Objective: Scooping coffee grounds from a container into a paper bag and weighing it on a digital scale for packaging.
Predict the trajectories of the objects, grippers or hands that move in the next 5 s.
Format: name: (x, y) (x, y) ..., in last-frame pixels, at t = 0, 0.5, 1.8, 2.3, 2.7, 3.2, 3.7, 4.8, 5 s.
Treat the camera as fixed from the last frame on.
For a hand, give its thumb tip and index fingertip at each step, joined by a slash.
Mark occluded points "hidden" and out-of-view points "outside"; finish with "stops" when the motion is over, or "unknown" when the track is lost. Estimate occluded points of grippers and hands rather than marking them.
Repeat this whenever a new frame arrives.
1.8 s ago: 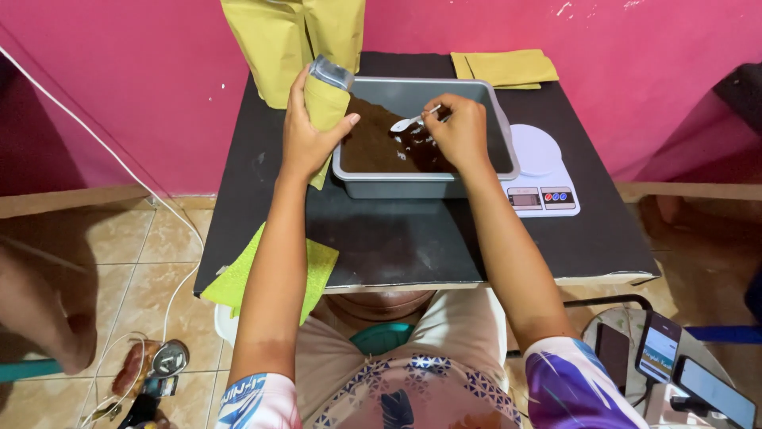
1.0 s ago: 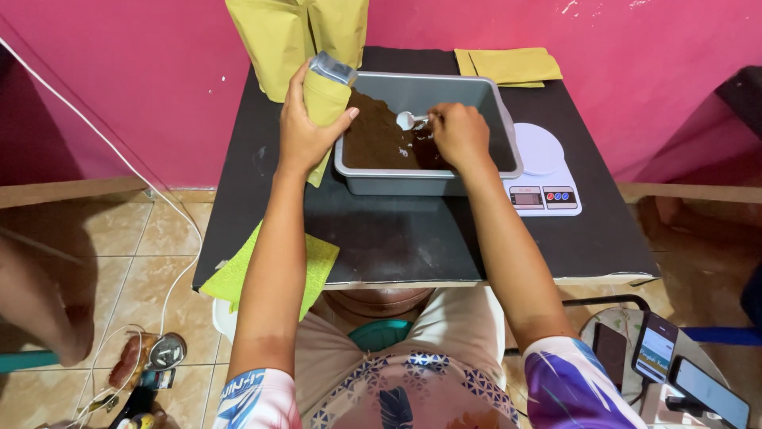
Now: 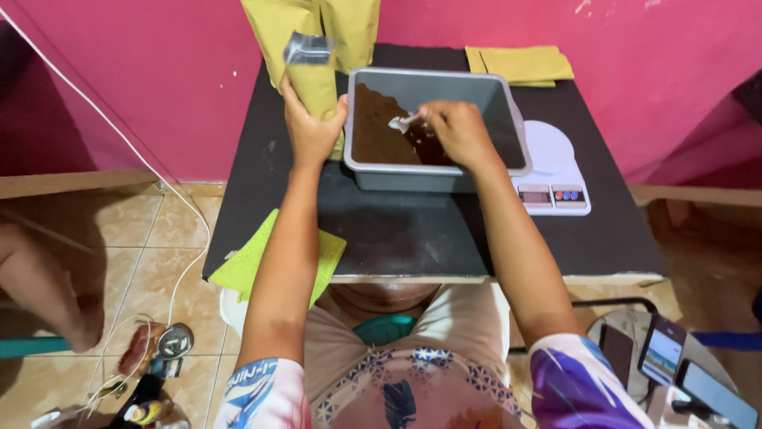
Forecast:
yellow paper pouch with foil lining: (314, 83) (325, 83) (333, 96) (338, 98) (336, 96) stops
white plastic spoon: (408, 120) (401, 120) (428, 119) (392, 104) (393, 100) (434, 53) (386, 36) (390, 109) (422, 81)
left hand: (347, 103)/(297, 67) (358, 106)/(303, 56) (357, 117)/(329, 61) (362, 119)/(331, 53) (361, 113)/(332, 51) stops
right hand: (427, 111)/(425, 109) (421, 118)/(417, 120) (452, 117)/(452, 111) (403, 82)/(404, 90) (413, 76)/(409, 86) (473, 19)/(462, 33) (413, 4)/(407, 15) (401, 78)/(399, 87) (433, 58)/(431, 64)

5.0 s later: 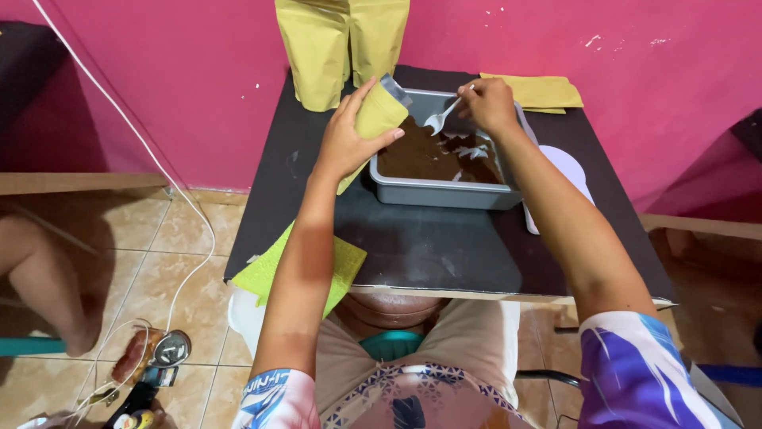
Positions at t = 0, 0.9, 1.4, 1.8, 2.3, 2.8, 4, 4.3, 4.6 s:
white plastic spoon: (446, 113) (427, 125) (460, 86) (436, 61) (439, 66) (426, 136) (452, 121) (428, 137) (424, 145)
right hand: (459, 93)/(455, 98) (452, 102)/(445, 111) (501, 53)/(492, 65) (478, 22)/(470, 35) (476, 36)/(469, 38) (452, 123)/(444, 125) (468, 100)/(465, 105) (445, 121)/(439, 129) (438, 126)/(433, 134)

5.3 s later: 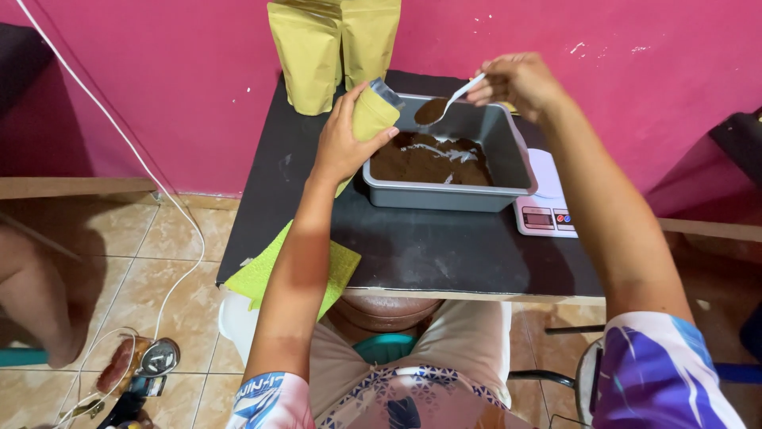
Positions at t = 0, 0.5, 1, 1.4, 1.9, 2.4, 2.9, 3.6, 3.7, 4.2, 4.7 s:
yellow paper pouch with foil lining: (371, 119) (373, 120) (371, 120) (351, 111) (345, 114) (345, 105) stops
white plastic spoon: (452, 99) (413, 78) (424, 76) (470, 111) (433, 123) (419, 129) (425, 128) (427, 129) (426, 120) (412, 111) (414, 115)
left hand: (393, 133)/(366, 85) (394, 133)/(367, 85) (393, 137)/(365, 83) (379, 117)/(341, 77) (373, 115)/(323, 84) (373, 122)/(326, 95) (350, 144)/(332, 113) (355, 118)/(307, 85) (362, 124)/(314, 88) (366, 131)/(326, 98) (368, 133)/(327, 98)
right hand: (486, 65)/(478, 74) (432, 58)/(425, 64) (460, 52)/(452, 51) (501, 80)/(496, 83) (452, 108)/(447, 111) (436, 121)/(432, 123) (439, 123)/(437, 123) (443, 120)/(440, 122) (443, 115)/(440, 115) (433, 115)/(428, 106) (438, 116)/(431, 111)

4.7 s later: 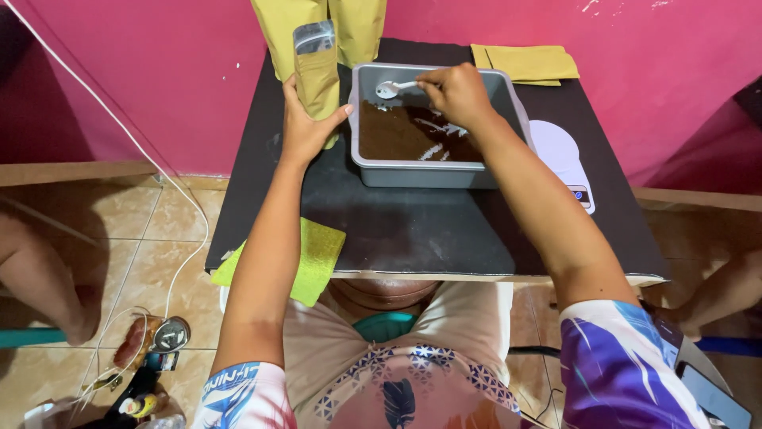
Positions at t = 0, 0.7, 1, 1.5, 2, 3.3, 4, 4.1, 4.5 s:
yellow paper pouch with foil lining: (318, 80) (316, 77) (317, 78) (317, 78) (316, 80) (328, 96) (330, 89) (328, 88) (334, 83)
white plastic spoon: (399, 87) (386, 106) (428, 90) (432, 91) (423, 109) (425, 109) (391, 123) stops
left hand: (348, 109)/(302, 73) (346, 107)/(297, 71) (346, 108)/(296, 72) (347, 108)/(295, 71) (350, 107)/(297, 72) (342, 131)/(324, 88) (337, 140)/(338, 92) (337, 141)/(338, 98) (342, 141)/(328, 95)
right hand: (424, 87)/(417, 81) (409, 107)/(398, 104) (445, 76)/(438, 73) (439, 65)/(437, 73) (429, 78)/(427, 92) (432, 78)/(435, 91) (365, 61)/(351, 38) (348, 62)/(338, 52) (369, 29)/(372, 17)

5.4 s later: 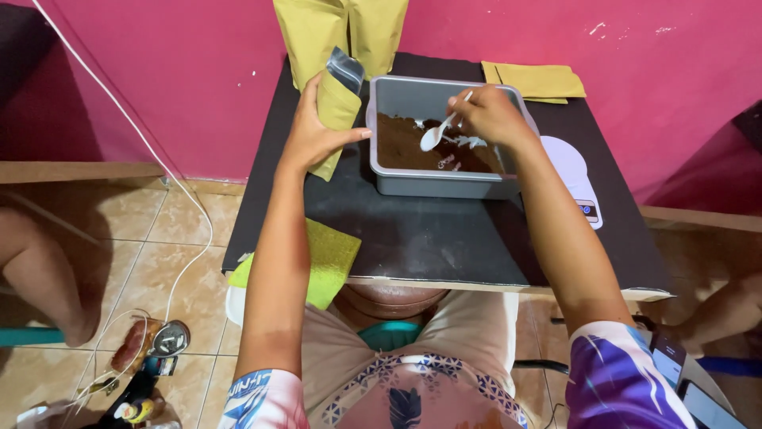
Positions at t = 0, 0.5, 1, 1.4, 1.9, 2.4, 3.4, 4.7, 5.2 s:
yellow paper pouch with foil lining: (337, 110) (348, 118) (364, 120) (371, 123) (371, 123) (370, 120) (342, 112) (321, 124) (297, 120)
white plastic spoon: (442, 127) (427, 128) (425, 129) (430, 119) (465, 67) (416, 81) (432, 114) (401, 144) (416, 134)
left hand: (365, 134)/(328, 73) (377, 133)/(339, 69) (390, 144)/(357, 74) (399, 150)/(369, 77) (394, 141)/(374, 83) (394, 139)/(363, 75) (370, 119)/(312, 68) (343, 127)/(307, 87) (311, 121)/(262, 99)
right hand: (452, 104)/(449, 116) (430, 124)/(427, 130) (435, 116)/(429, 123) (452, 99)/(444, 105) (498, 40)/(492, 53) (427, 65)/(420, 70) (443, 110)/(442, 111) (415, 138)/(414, 139) (432, 125)/(429, 131)

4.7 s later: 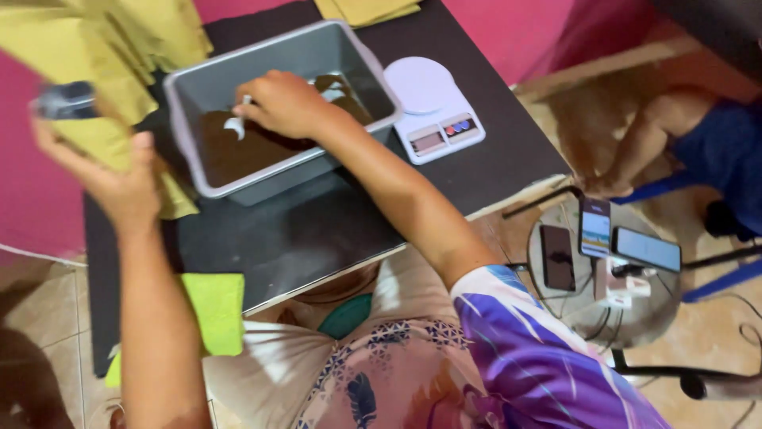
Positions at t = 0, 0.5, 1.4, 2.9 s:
yellow paper pouch with foil lining: (105, 145) (100, 142) (143, 132) (139, 134)
white plastic spoon: (239, 119) (252, 99) (253, 110) (109, 81)
left hand: (143, 133)/(44, 112) (118, 137)/(31, 138) (194, 137)/(79, 93) (188, 136)/(73, 93)
right hand: (241, 110)/(245, 109) (254, 85)/(258, 92) (253, 89)/(253, 101) (117, 61)/(114, 57)

